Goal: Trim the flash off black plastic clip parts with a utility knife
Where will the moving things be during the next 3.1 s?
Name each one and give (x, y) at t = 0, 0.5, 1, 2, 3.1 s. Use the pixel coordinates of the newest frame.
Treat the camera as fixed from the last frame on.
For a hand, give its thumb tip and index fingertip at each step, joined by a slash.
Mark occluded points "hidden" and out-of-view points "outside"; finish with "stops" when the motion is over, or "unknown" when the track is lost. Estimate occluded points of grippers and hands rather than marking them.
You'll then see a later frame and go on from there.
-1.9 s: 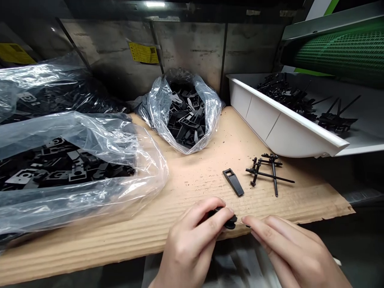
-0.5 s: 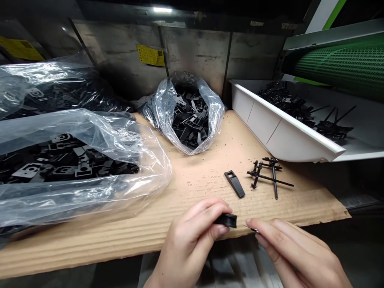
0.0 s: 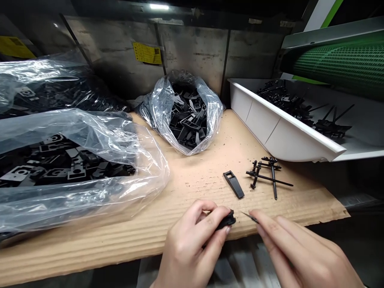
utility knife: (253, 218) (248, 219) (238, 222) (250, 226) hidden
black plastic clip body: (226, 220) (225, 218) (216, 218) (225, 224) (227, 226)
left hand: (220, 228)/(232, 215) (221, 226)/(232, 214) (219, 225)/(228, 214) (211, 229)/(236, 225) (220, 229)/(238, 227)
right hand: (268, 237)/(250, 215) (263, 234)/(244, 215) (245, 232)/(231, 225) (258, 232)/(248, 239) (247, 252)/(247, 275)

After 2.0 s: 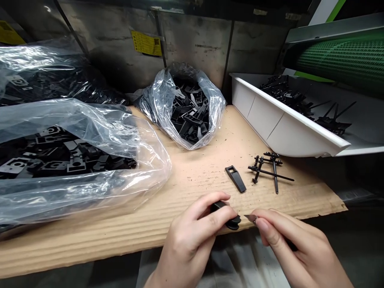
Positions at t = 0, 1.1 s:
left hand: (214, 222)/(240, 218) (223, 221)/(242, 219)
right hand: (261, 225)/(251, 231) (250, 243)/(250, 265)

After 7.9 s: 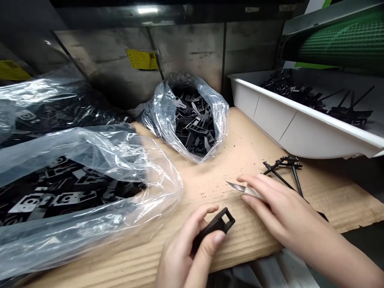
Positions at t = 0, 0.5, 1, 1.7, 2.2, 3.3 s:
utility knife: (247, 190) (254, 209) (265, 237) (268, 237) (270, 236) (268, 239)
flat black clip lever with square hole: (214, 229) (223, 237) (225, 237) (244, 231) (247, 223) (249, 231)
left hand: (216, 231)/(221, 213) (211, 224)/(223, 239) (218, 226)/(226, 247) (254, 222)/(239, 195) (245, 230)/(258, 229) (248, 232)/(265, 246)

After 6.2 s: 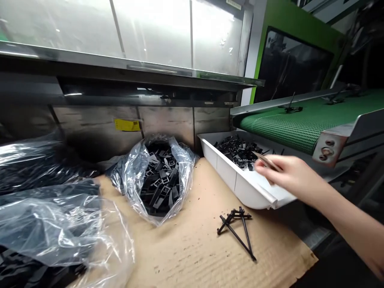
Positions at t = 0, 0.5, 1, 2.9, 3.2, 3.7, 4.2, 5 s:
utility knife: (269, 163) (255, 141) (191, 235) outside outside outside outside outside
flat black clip lever with square hole: hidden hidden (186, 272) (211, 251) stops
black plastic sprue runner: hidden hidden (182, 286) (231, 225) stops
right hand: (253, 176)/(254, 184) (247, 143)/(245, 147) (180, 240)/(190, 267) outside outside outside outside outside

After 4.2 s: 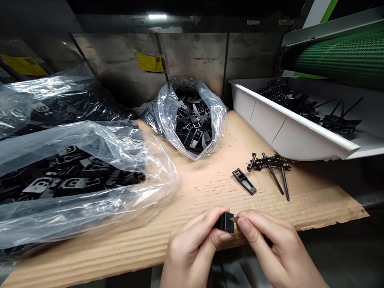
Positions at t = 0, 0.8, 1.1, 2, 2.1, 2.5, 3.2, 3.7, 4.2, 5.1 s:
utility knife: (241, 222) (245, 217) (256, 201) (236, 233) (237, 236) (256, 216) (240, 226) (249, 229) (249, 238) (257, 216)
black plastic clip body: (224, 222) (222, 222) (219, 224) (219, 228) (221, 231) (219, 224) (220, 225) (228, 235) (234, 241) (227, 224)
left hand: (224, 227)/(233, 213) (230, 229)/(236, 220) (222, 235)/(224, 215) (219, 228)/(233, 226) (221, 228)/(235, 227) (224, 228)/(231, 225) (227, 231)/(232, 237) (218, 235)/(235, 229) (222, 243)/(243, 236) (230, 236)/(234, 216)
right hand: (241, 224)/(240, 243) (229, 213)/(234, 224) (252, 211)/(242, 210) (244, 237)/(236, 255) (243, 242)/(237, 265) (260, 240)/(241, 219) (246, 232)/(236, 217) (257, 230)/(253, 247) (250, 234)/(264, 268) (240, 216)/(232, 214)

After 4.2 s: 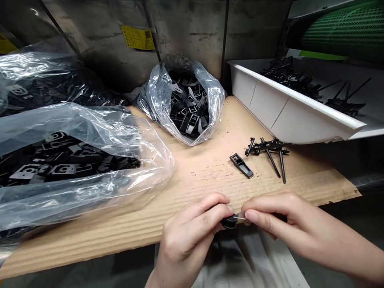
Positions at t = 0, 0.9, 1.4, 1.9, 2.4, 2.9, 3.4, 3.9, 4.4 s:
utility knife: (244, 218) (252, 199) (264, 194) (266, 193) (265, 197) (234, 211) (241, 212) (244, 219) (244, 224)
black plastic clip body: (228, 222) (222, 206) (221, 206) (214, 204) (194, 206) (201, 208) (207, 209) (212, 219) (212, 223)
left hand: (217, 224)/(237, 217) (225, 218)/(229, 198) (221, 216)/(226, 199) (208, 201)/(223, 194) (206, 213)/(195, 195) (213, 216)/(212, 202) (209, 221)/(204, 191) (196, 224)/(213, 214) (212, 231)/(217, 212)
right hand: (244, 215)/(256, 245) (235, 199)/(227, 197) (247, 194)/(241, 185) (250, 196)/(242, 187) (248, 199)/(241, 191) (212, 215)/(207, 219) (217, 214)/(214, 210) (221, 217)/(216, 222) (221, 219)/(215, 225)

